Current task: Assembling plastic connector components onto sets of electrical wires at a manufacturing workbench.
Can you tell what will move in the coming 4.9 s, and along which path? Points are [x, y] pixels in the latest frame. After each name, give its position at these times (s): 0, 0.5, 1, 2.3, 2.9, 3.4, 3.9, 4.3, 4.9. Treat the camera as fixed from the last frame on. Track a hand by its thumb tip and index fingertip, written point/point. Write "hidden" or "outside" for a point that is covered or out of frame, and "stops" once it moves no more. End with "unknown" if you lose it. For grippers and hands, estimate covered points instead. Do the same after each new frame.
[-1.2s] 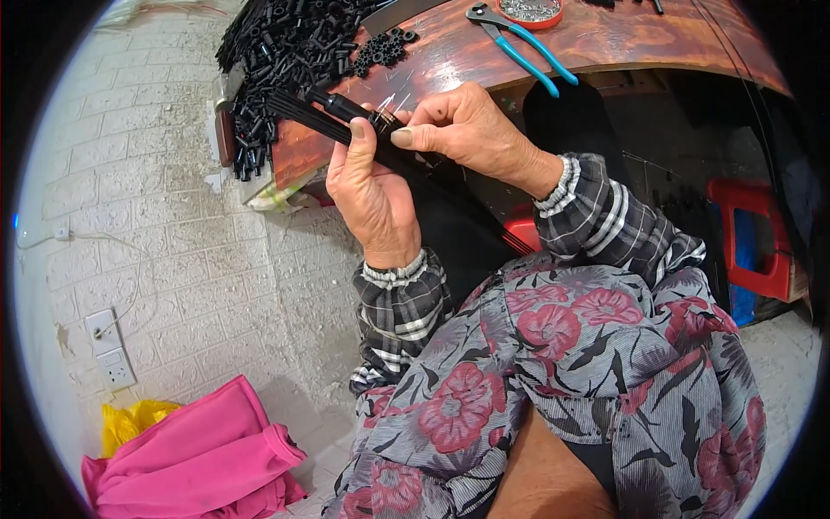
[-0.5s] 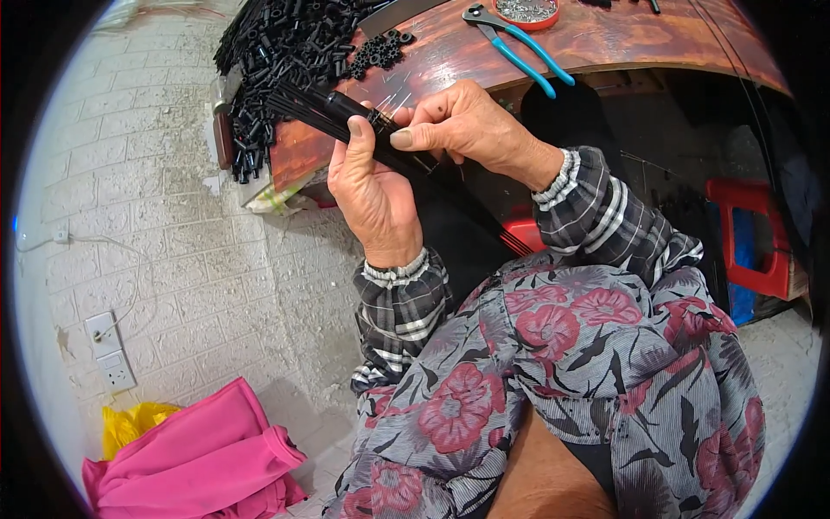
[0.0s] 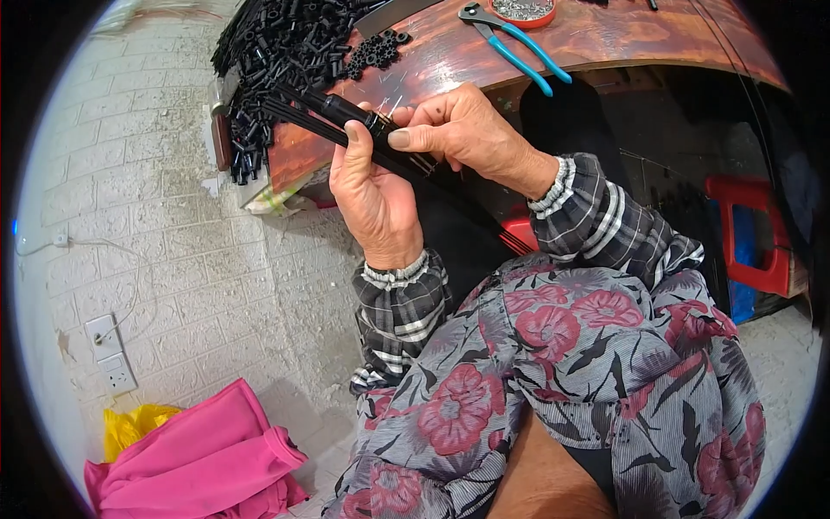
left hand: [360, 129]/[372, 117] [360, 116]/[366, 105] [357, 114]/[366, 103] [363, 120]/[367, 109] [362, 121]/[373, 108] [354, 132]/[371, 113] [346, 140]/[370, 113] [345, 147]/[362, 123] [355, 150]/[384, 127]
right hand: [408, 143]/[429, 157] [397, 140]/[412, 147] [404, 138]/[420, 145] [404, 142]/[419, 149] [402, 145]/[419, 147] [404, 150]/[422, 152] [397, 153]/[430, 157] [395, 155]/[427, 150] [414, 166]/[408, 147]

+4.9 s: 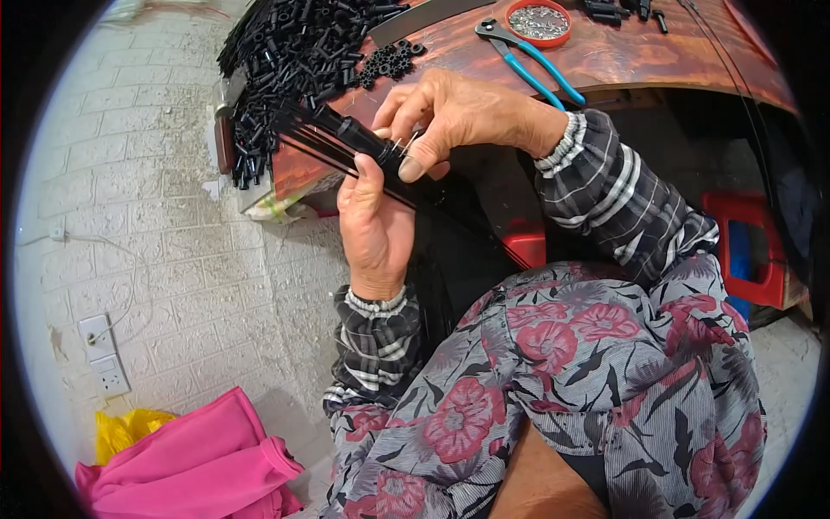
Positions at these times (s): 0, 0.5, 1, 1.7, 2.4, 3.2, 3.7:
blue-handled pliers: [523, 58] [523, 58] [523, 58] [523, 58] [502, 65] [487, 126] [450, 134]
left hand: [361, 169]/[390, 147] [348, 189]/[376, 139] [350, 176]/[385, 133] [347, 176]/[386, 134] [359, 188]/[395, 151] [347, 161]/[404, 130] [354, 162]/[417, 135]
right hand: [421, 188]/[414, 168] [407, 194]/[401, 177] [408, 170]/[420, 174] [424, 156]/[416, 144] [524, 120]/[529, 96] [526, 147]/[496, 118] [508, 136]/[466, 106]

